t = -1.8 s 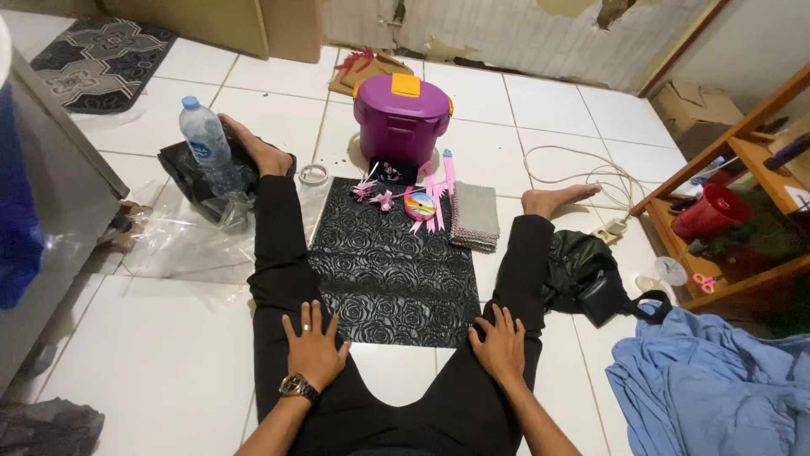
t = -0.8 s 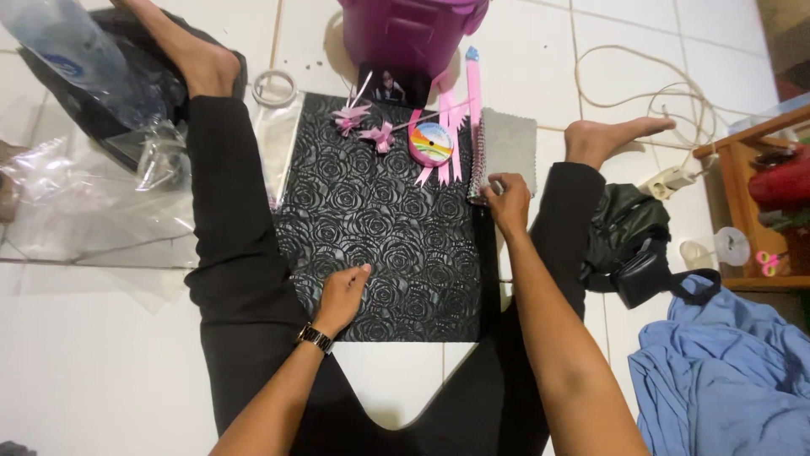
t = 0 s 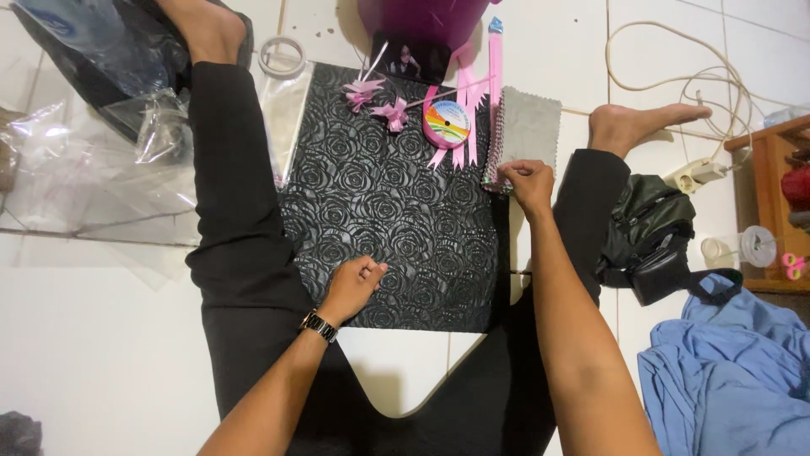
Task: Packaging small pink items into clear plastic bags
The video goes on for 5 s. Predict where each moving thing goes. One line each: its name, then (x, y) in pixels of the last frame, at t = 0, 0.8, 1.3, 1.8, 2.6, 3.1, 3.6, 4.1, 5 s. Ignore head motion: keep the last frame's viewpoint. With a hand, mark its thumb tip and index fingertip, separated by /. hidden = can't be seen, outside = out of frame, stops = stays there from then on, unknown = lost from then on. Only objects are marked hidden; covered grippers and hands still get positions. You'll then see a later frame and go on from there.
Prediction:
pink and grey cloth: (526, 136) (481, 247) (432, 243) (408, 221) (420, 215) (401, 217) (396, 220) (353, 247) (472, 289)
left hand: (383, 266)/(380, 277) (458, 285)/(456, 215) (399, 239)/(397, 228) (375, 229)/(374, 220) (390, 204)/(389, 195) (382, 218)/(372, 192) (385, 217)/(377, 208) (376, 232)/(379, 216) (137, 194)/(119, 195)
right hand: (499, 169)/(502, 166) (508, 241)/(501, 242) (451, 247)/(452, 230) (442, 238)/(440, 234) (440, 211)/(439, 209) (429, 217)/(428, 210) (419, 220)/(421, 212) (396, 240)/(393, 240) (474, 267)/(469, 263)

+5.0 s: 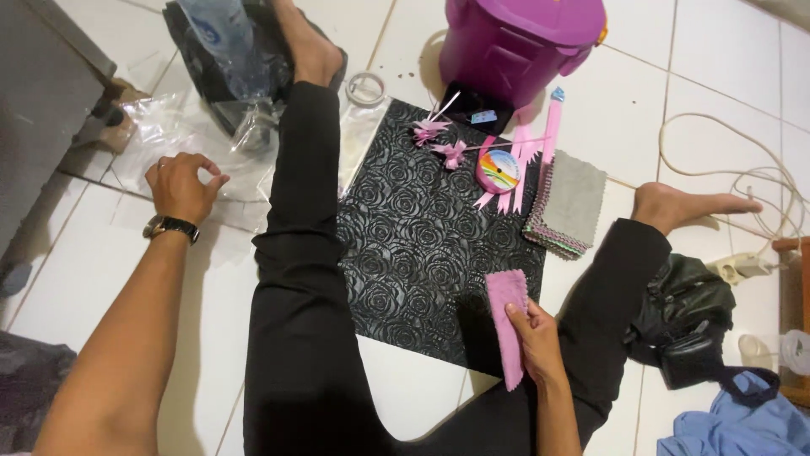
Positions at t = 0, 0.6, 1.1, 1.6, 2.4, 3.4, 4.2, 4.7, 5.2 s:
pink and grey cloth: (509, 323) (510, 327) (493, 320) (486, 312) (454, 316) (501, 285) (478, 293) (438, 322) (438, 314)
small clear plastic bag: hidden (178, 156) (378, 207) (420, 253) (415, 259) (442, 277) (425, 245) (415, 230) (413, 252)
left hand: (227, 178)/(214, 176) (161, 165)/(170, 169) (376, 216)/(370, 195) (425, 282)/(431, 277) (424, 303)/(427, 274) (417, 311)/(417, 304) (423, 284)/(415, 282) (430, 271)/(418, 272) (428, 278)/(430, 274)
right hand: (508, 307)/(504, 302) (512, 310)/(507, 304) (496, 302)/(497, 288) (487, 296)/(483, 288) (452, 297)/(448, 286) (513, 275)/(509, 268) (481, 282)/(482, 270) (439, 303)/(440, 302) (439, 294)/(441, 301)

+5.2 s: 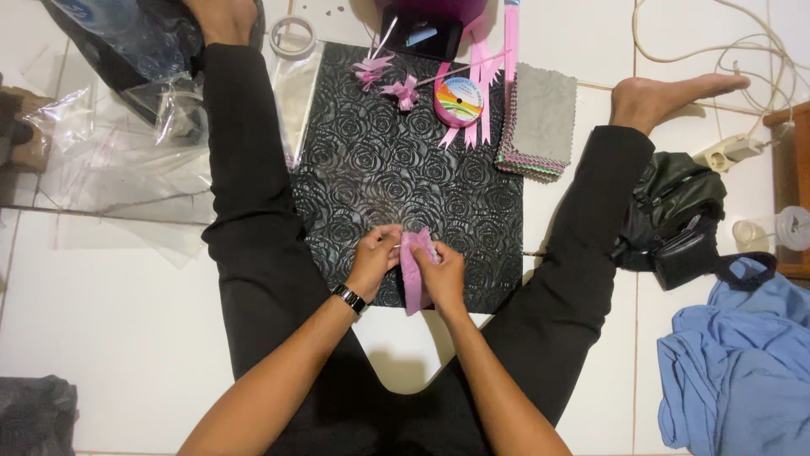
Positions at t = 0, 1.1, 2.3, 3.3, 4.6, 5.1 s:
pink and grey cloth: (415, 267) (415, 271) (411, 257) (415, 248) (400, 234) (387, 216)
left hand: (398, 233)/(401, 228) (412, 242)/(415, 231) (408, 242)/(407, 231) (408, 244)/(412, 240) (408, 240)/(413, 237) (405, 241)/(406, 230)
right hand: (412, 247)/(416, 253) (414, 241)/(421, 253) (420, 233)/(417, 239) (416, 243)/(419, 242) (410, 241)/(422, 235) (413, 244)/(419, 247)

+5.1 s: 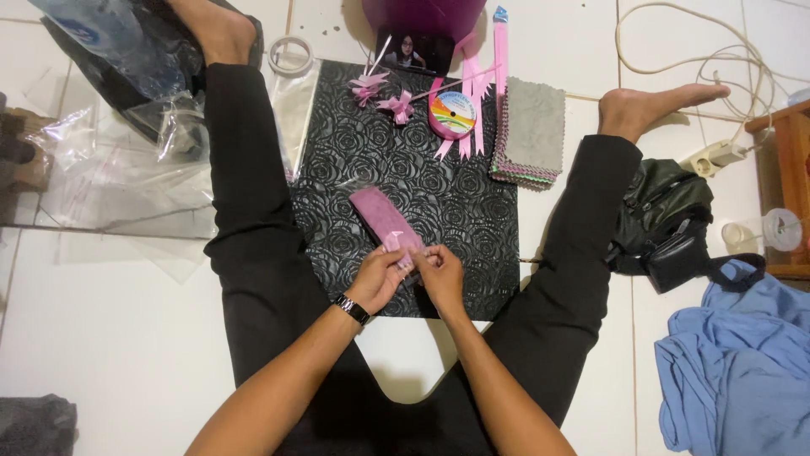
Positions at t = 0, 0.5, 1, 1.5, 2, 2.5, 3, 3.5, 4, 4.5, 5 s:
pink and grey cloth: (387, 225) (409, 232) (476, 251) (447, 266) (458, 250) (448, 262) (509, 248) (514, 239) stops
pink and grey cloth: (533, 125) (533, 125) (533, 125) (533, 125) (533, 125) (533, 125) (533, 125) (533, 125) (540, 129) (524, 199) (449, 207)
small clear plastic bag: (383, 222) (416, 239) (480, 249) (455, 248) (468, 238) (447, 262) (509, 245) (514, 237) stops
left hand: (405, 249)/(406, 238) (383, 223)/(401, 226) (474, 286)/(468, 221) (447, 233)/(455, 231) (442, 232)/(448, 233) (442, 236)/(429, 227) (454, 270)/(452, 262) (442, 294)/(439, 280) (440, 293)/(438, 281) (492, 238)/(478, 170) (409, 219)/(410, 211)
right hand: (413, 252)/(419, 255) (457, 242)/(452, 249) (509, 236)/(501, 254) (472, 237)/(467, 236) (483, 241)/(476, 239) (454, 267)/(460, 255) (521, 208)/(518, 208) (531, 198)/(544, 186) (515, 158)/(516, 157) (546, 185)/(538, 183) (473, 218)/(472, 206)

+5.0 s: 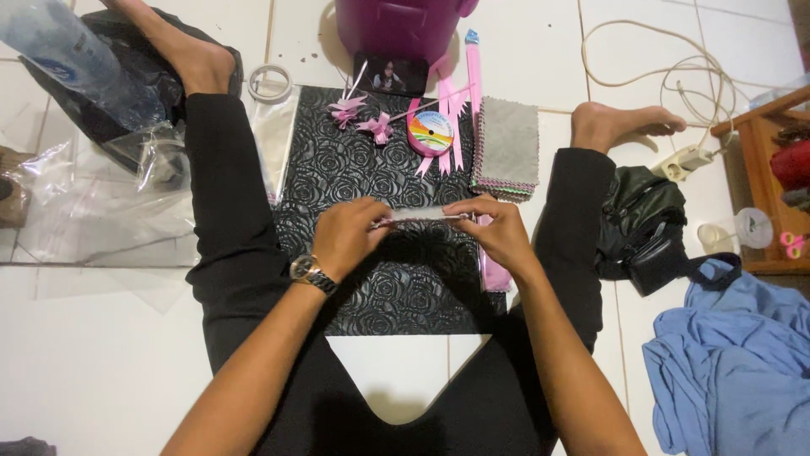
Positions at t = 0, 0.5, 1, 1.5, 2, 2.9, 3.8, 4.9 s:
pink and grey cloth: (424, 215) (395, 222) (393, 215) (389, 220) (390, 223) (439, 288) (458, 295) (457, 284)
left hand: (387, 230)/(387, 222) (361, 230)/(359, 226) (358, 213)/(347, 206) (375, 222)/(362, 215) (370, 219)/(353, 212) (370, 288)/(375, 281) (174, 280)/(173, 268) (34, 269)/(25, 274)
right hand: (448, 225)/(446, 213) (434, 228)/(434, 222) (428, 209)/(437, 208) (410, 221)/(412, 219) (412, 223)/(415, 222) (432, 268)/(434, 274) (453, 267)/(456, 275) (457, 260)/(459, 259)

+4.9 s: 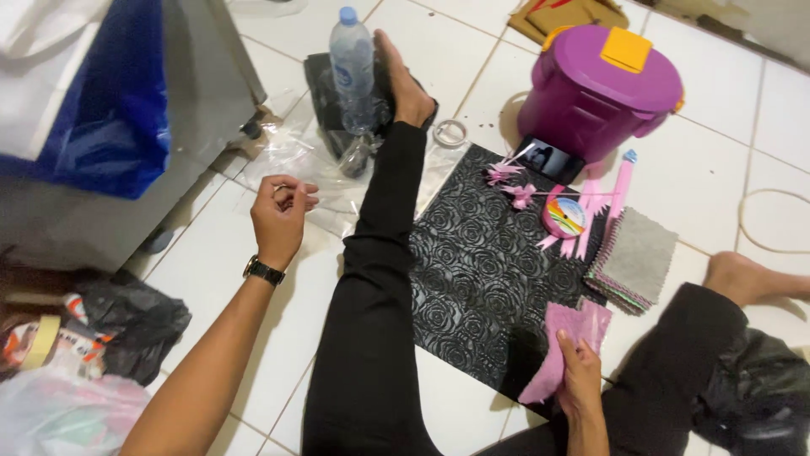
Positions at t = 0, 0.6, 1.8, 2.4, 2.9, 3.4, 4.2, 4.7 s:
pink and grey cloth: (554, 353) (507, 355) (528, 333) (555, 348) (551, 345) outside (500, 352) (506, 345)
small clear plastic bag: (311, 203) (497, 272) (496, 271) (532, 292) (526, 292) (495, 295) (492, 274) (490, 262)
left hand: (302, 186)/(297, 186) (482, 254)/(487, 249) (491, 302)/(483, 303) (511, 333)/(500, 326) (480, 307)/(479, 288) (484, 309)/(481, 300) (498, 301)/(489, 298) (497, 308)/(504, 304)
right hand: (561, 333)/(561, 334) (493, 350)/(490, 335) (527, 322)/(527, 314) (559, 321)/(557, 317) (559, 320)/(560, 314) outside (504, 340)/(505, 340) (508, 326)/(508, 332)

